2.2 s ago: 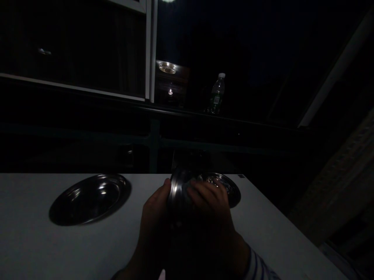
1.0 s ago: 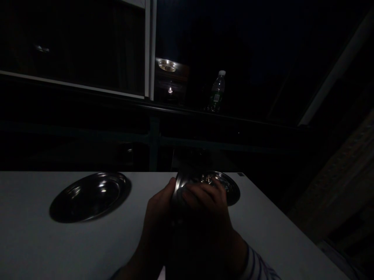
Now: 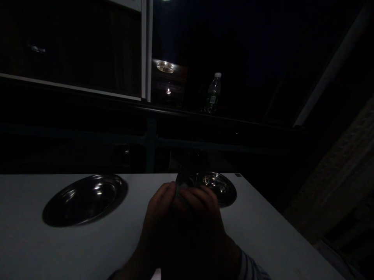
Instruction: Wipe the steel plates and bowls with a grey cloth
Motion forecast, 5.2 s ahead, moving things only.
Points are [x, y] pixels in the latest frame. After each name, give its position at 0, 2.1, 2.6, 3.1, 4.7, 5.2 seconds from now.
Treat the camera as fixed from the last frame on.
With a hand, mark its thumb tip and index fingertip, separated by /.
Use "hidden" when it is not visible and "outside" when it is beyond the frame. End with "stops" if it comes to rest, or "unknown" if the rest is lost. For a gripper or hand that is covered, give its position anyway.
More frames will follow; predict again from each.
steel bowl: [186, 193] [188, 198] [187, 195] [182, 198] hidden [192, 203]
grey cloth: [181, 191] [177, 205] [181, 201] [186, 196] [194, 201] [182, 203]
right hand: [180, 216]/[174, 201] [177, 213]/[176, 198] [181, 214]/[176, 201] [188, 207]/[183, 194] [198, 202]/[192, 190] [186, 211]/[183, 195]

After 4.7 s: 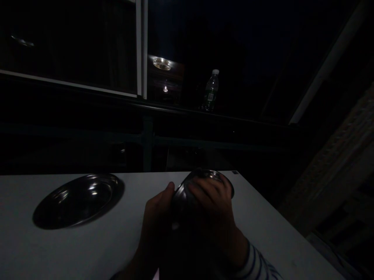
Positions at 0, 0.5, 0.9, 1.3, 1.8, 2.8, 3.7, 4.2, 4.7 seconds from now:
grey cloth: [192, 199] [180, 202] [186, 201] [203, 202] [204, 201] [182, 207] [185, 206] [202, 199] [208, 200]
right hand: [196, 201]/[190, 188] [184, 209]/[181, 194] [190, 205]/[183, 192] [205, 189]/[197, 180] [206, 188]/[198, 180] [183, 212]/[178, 201] [188, 209]/[182, 197] [206, 191]/[197, 180] [210, 187]/[201, 177]

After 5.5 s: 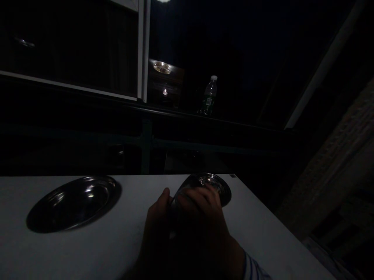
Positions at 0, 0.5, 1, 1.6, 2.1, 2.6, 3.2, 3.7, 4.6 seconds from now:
steel bowl: [187, 204] [181, 203] [172, 194] [174, 197] [180, 198] [179, 196] [178, 193] [182, 199] [183, 205]
grey cloth: [178, 206] [181, 197] [169, 208] [168, 209] [169, 206] [169, 199] [176, 193] [179, 198] [186, 198]
left hand: [174, 194]/[176, 200] [175, 194]/[173, 197] [168, 181]/[177, 187] [172, 183]/[177, 192] [176, 190]/[179, 192] unknown
right hand: [186, 211]/[180, 197] [183, 209]/[178, 195] [173, 219]/[167, 206] [173, 223]/[166, 210] [176, 219]/[170, 203] [171, 224]/[166, 206] [176, 217]/[170, 201] [184, 208]/[178, 193] [187, 207]/[180, 193]

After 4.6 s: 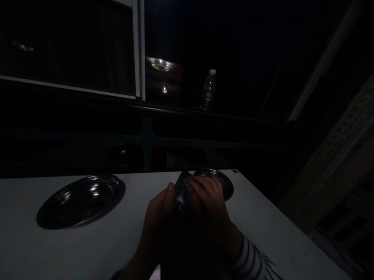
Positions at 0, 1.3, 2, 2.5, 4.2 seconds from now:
grey cloth: [188, 193] [196, 195] [175, 210] [174, 209] [193, 200]
left hand: [175, 185]/[176, 205] [170, 179]/[171, 207] [167, 179]/[167, 202] [166, 179]/[170, 202] [174, 183]/[171, 206]
right hand: [188, 201]/[181, 188] [199, 190]/[191, 178] [179, 215]/[173, 204] [176, 217]/[171, 206] [199, 193]/[191, 182]

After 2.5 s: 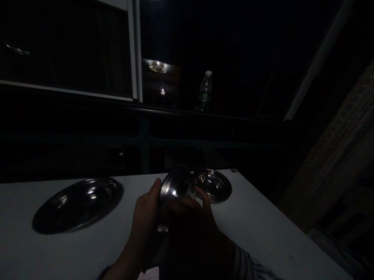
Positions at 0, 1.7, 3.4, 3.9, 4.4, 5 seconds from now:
steel bowl: [177, 197] [183, 203] [179, 194] [183, 195] [184, 199] [187, 201]
grey cloth: [172, 210] [190, 200] [171, 211] [174, 207] [180, 201] [183, 199]
left hand: [163, 180]/[167, 203] [171, 184]/[169, 207] [172, 184]/[179, 190] [174, 180]/[181, 195] [174, 182]/[177, 203] [174, 183]/[173, 207]
right hand: [174, 218]/[169, 208] [196, 193]/[188, 183] [171, 218]/[164, 213] [177, 216]/[171, 206] [185, 203]/[179, 191] [185, 206]/[181, 190]

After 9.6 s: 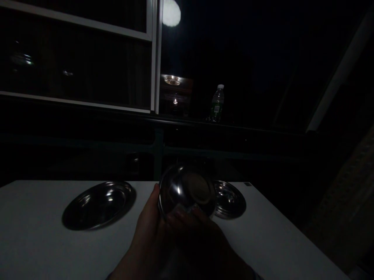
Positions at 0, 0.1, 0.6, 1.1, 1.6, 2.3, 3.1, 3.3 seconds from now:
steel bowl: [187, 195] [188, 195] [193, 210] [192, 212] [191, 212] [195, 219] stops
grey cloth: [182, 212] [185, 210] [194, 206] [212, 195] [199, 205] [203, 200] [203, 200] [176, 223]
left hand: [168, 182]/[182, 187] [171, 185]/[184, 190] [176, 188]/[187, 201] [175, 188]/[182, 194] [174, 186]/[182, 193] [178, 189]/[186, 197] [177, 189]/[184, 196] [176, 189]/[183, 196]
right hand: [177, 238]/[165, 223] [177, 236]/[167, 221] [197, 223]/[190, 204] [218, 203]/[208, 188] [207, 215]/[198, 202] [201, 214]/[195, 202] [198, 219]/[193, 204] [188, 227]/[182, 214]

